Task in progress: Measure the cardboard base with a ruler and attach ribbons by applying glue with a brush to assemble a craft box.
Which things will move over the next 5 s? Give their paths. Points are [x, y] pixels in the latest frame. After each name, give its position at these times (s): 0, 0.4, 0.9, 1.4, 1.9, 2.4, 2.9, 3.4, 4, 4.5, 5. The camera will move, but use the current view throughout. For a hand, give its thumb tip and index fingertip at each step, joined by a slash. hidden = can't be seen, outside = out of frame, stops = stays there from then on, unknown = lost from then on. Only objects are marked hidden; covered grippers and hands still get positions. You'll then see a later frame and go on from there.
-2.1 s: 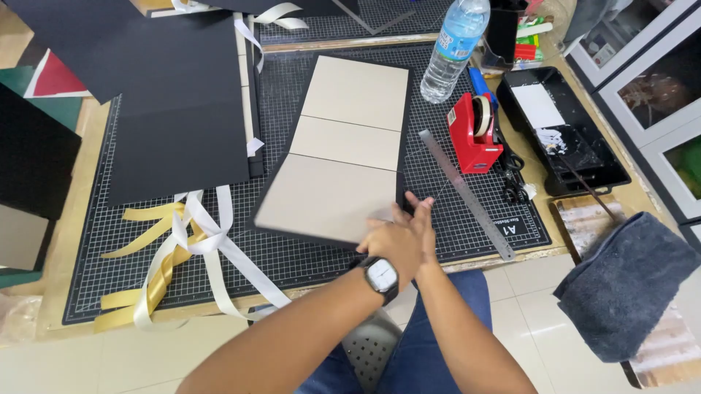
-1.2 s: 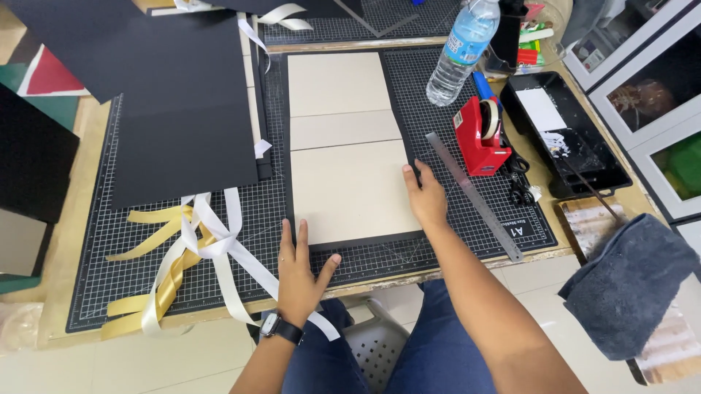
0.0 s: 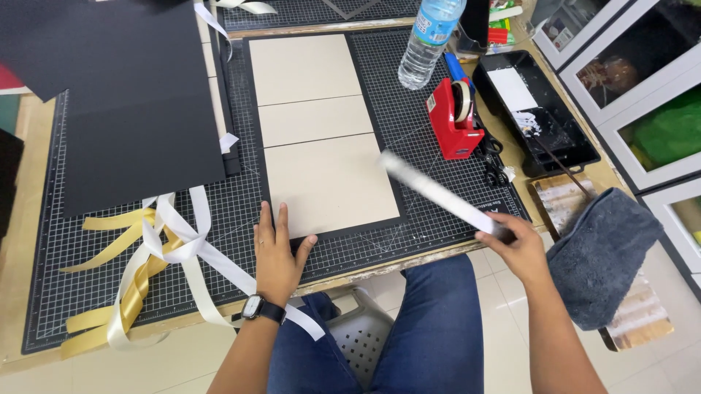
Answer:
steel ruler: [442, 196] [392, 210] [400, 207] [403, 204] [408, 204] stops
left hand: [313, 236]/[283, 203] [342, 230]/[329, 198] [338, 227]/[331, 201] [339, 226]/[334, 210] [344, 226]/[339, 215] [343, 224]/[339, 215] [344, 225]/[340, 216] [344, 226]/[341, 214] [344, 225]/[342, 211] [346, 226]/[342, 217] [346, 226]/[342, 217]
right hand: [474, 237]/[487, 216] [446, 214]/[439, 194] [426, 209]/[427, 194] stops

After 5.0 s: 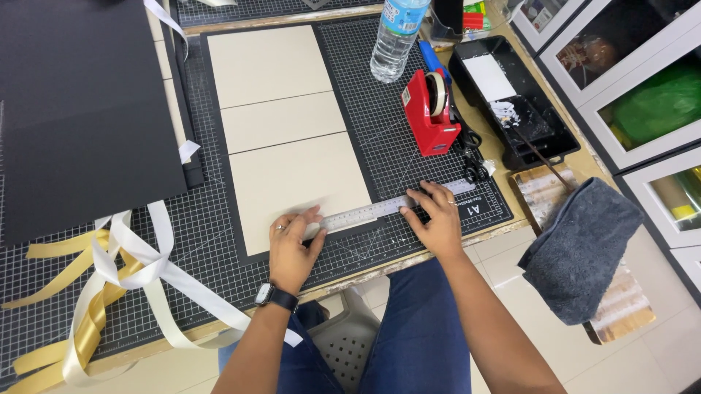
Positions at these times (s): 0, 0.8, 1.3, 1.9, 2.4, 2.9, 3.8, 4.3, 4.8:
gold satin ribbon: [88, 326] [88, 326] [88, 326] [88, 326] [88, 326] [88, 326] [88, 326] outside outside
gold satin ribbon: [84, 259] [84, 259] [84, 259] [84, 259] [84, 259] [84, 259] [84, 259] [33, 278] outside
left hand: [324, 230]/[319, 222] [325, 230]/[320, 222] [325, 230]/[320, 221] [325, 229]/[320, 221] [325, 229]/[319, 220] [323, 227]/[319, 219] [124, 305]/[45, 298] outside outside
right hand: [402, 209]/[408, 192] [402, 209]/[408, 192] [402, 208]/[408, 191] [403, 208]/[408, 191] [402, 208]/[407, 191] [403, 207]/[409, 188] [410, 198]/[417, 183] stops

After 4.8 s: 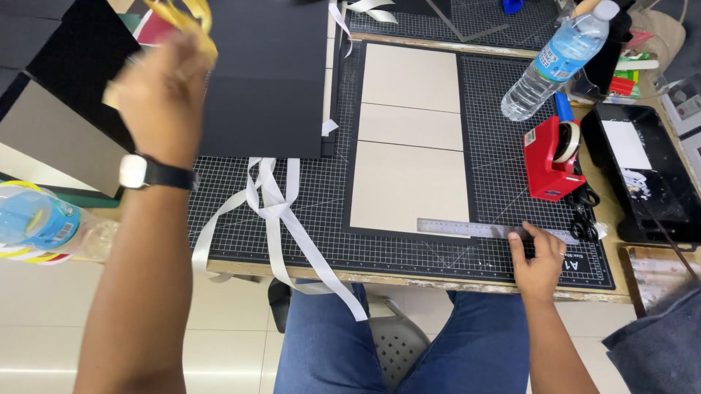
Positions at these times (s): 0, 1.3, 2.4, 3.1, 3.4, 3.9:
gold satin ribbon: [181, 22] [217, 172] [437, 300] [439, 310] [425, 294] [421, 300]
gold satin ribbon: [204, 27] [249, 139] [237, 164] stops
left hand: [202, 56]/[190, 42] [196, 120]/[196, 101] [404, 346]/[433, 318] [423, 347]/[430, 317] [430, 312]/[434, 284] [428, 312]/[431, 323]
right hand: [513, 237]/[525, 226] [518, 233]/[526, 227] [499, 269]/[451, 248] [458, 299]/[448, 274] [448, 304]/[450, 278] [426, 334]/[427, 306]

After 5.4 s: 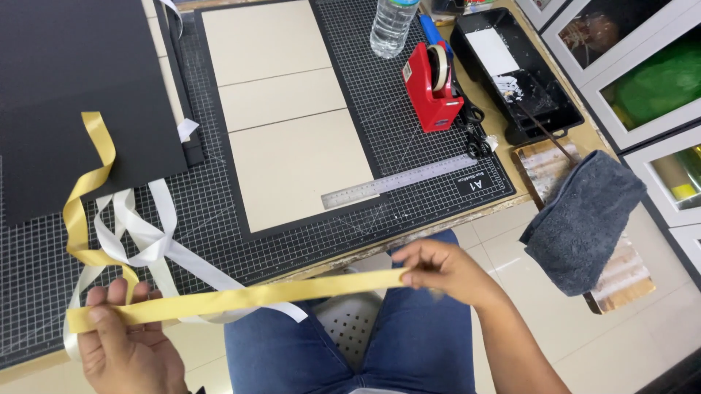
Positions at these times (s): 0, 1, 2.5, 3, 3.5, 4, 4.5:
gold satin ribbon: [241, 298] [284, 316] [298, 323] [291, 324] [276, 326] [314, 304] [319, 312]
long dark-handled glue brush: [542, 129] [542, 129] [555, 87] [532, 76] [527, 80] [495, 257] [426, 331]
left hand: [94, 310]/[99, 294] [380, 309]/[385, 309] [354, 308]/[369, 299] [350, 307]/[363, 297] [338, 298]/[350, 286] [331, 301]/[339, 284] [336, 314]/[339, 307]
right hand: [406, 279]/[393, 259] [373, 293]/[368, 230] [580, 81]/[571, 84] [545, 59]/[539, 72] [525, 72]/[514, 87] [495, 255]/[472, 249] [406, 325]/[389, 313]

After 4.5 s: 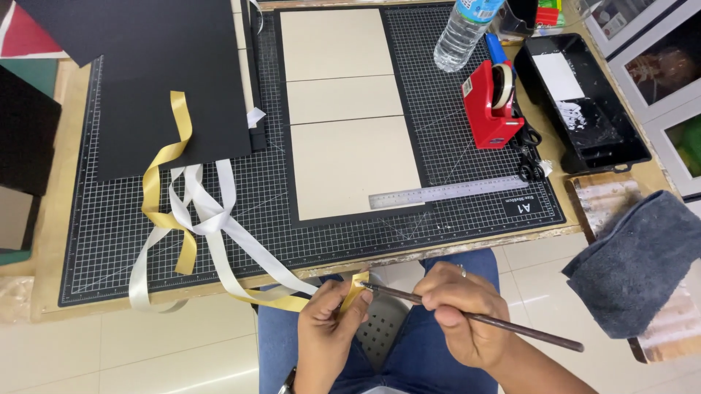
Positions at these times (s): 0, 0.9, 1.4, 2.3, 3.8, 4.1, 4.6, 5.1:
gold satin ribbon: [352, 293] [356, 293] [355, 291] [352, 287] [351, 288] [350, 288] [338, 291] [348, 284]
long dark-handled glue brush: [469, 314] [457, 291] [448, 293] [474, 287] [458, 289] [528, 221] [604, 140] [597, 158]
left hand: [368, 298]/[371, 292] [369, 299]/[369, 278] [368, 300]/[367, 279] [363, 295]/[365, 274] [363, 294]/[368, 282] [359, 295]/[364, 281] [348, 304]/[341, 277] [359, 299]/[324, 250]
right hand: [443, 311]/[426, 299] [436, 288]/[423, 280] [426, 291]/[412, 281] [453, 284]/[436, 277] [440, 288]/[424, 280] [534, 209]/[514, 214] [604, 134]/[602, 131] [602, 216]/[614, 216]

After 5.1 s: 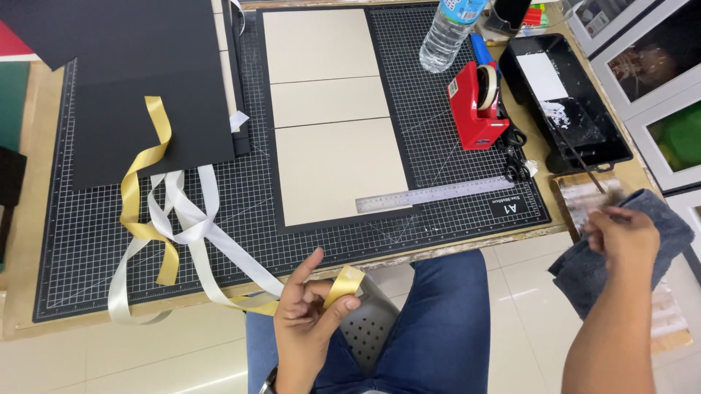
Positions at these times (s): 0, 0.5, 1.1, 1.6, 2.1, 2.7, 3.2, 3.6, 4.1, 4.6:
gold satin ribbon: [342, 286] [385, 323] [392, 313] [383, 273] [376, 247] [378, 242] stops
left hand: [352, 301]/[317, 252] [391, 342]/[342, 253] [375, 331]/[378, 278] [342, 273]/[325, 239] [343, 228]/[338, 194] [341, 231]/[344, 200] [344, 230]/[349, 197] [345, 231]/[352, 196] [340, 231]/[343, 196] [343, 230]/[351, 195]
right hand: [589, 211]/[601, 210] [389, 333]/[354, 310] [463, 331]/[446, 323] [381, 248]/[384, 256] [369, 230]/[368, 234] [366, 224]/[368, 232] stops

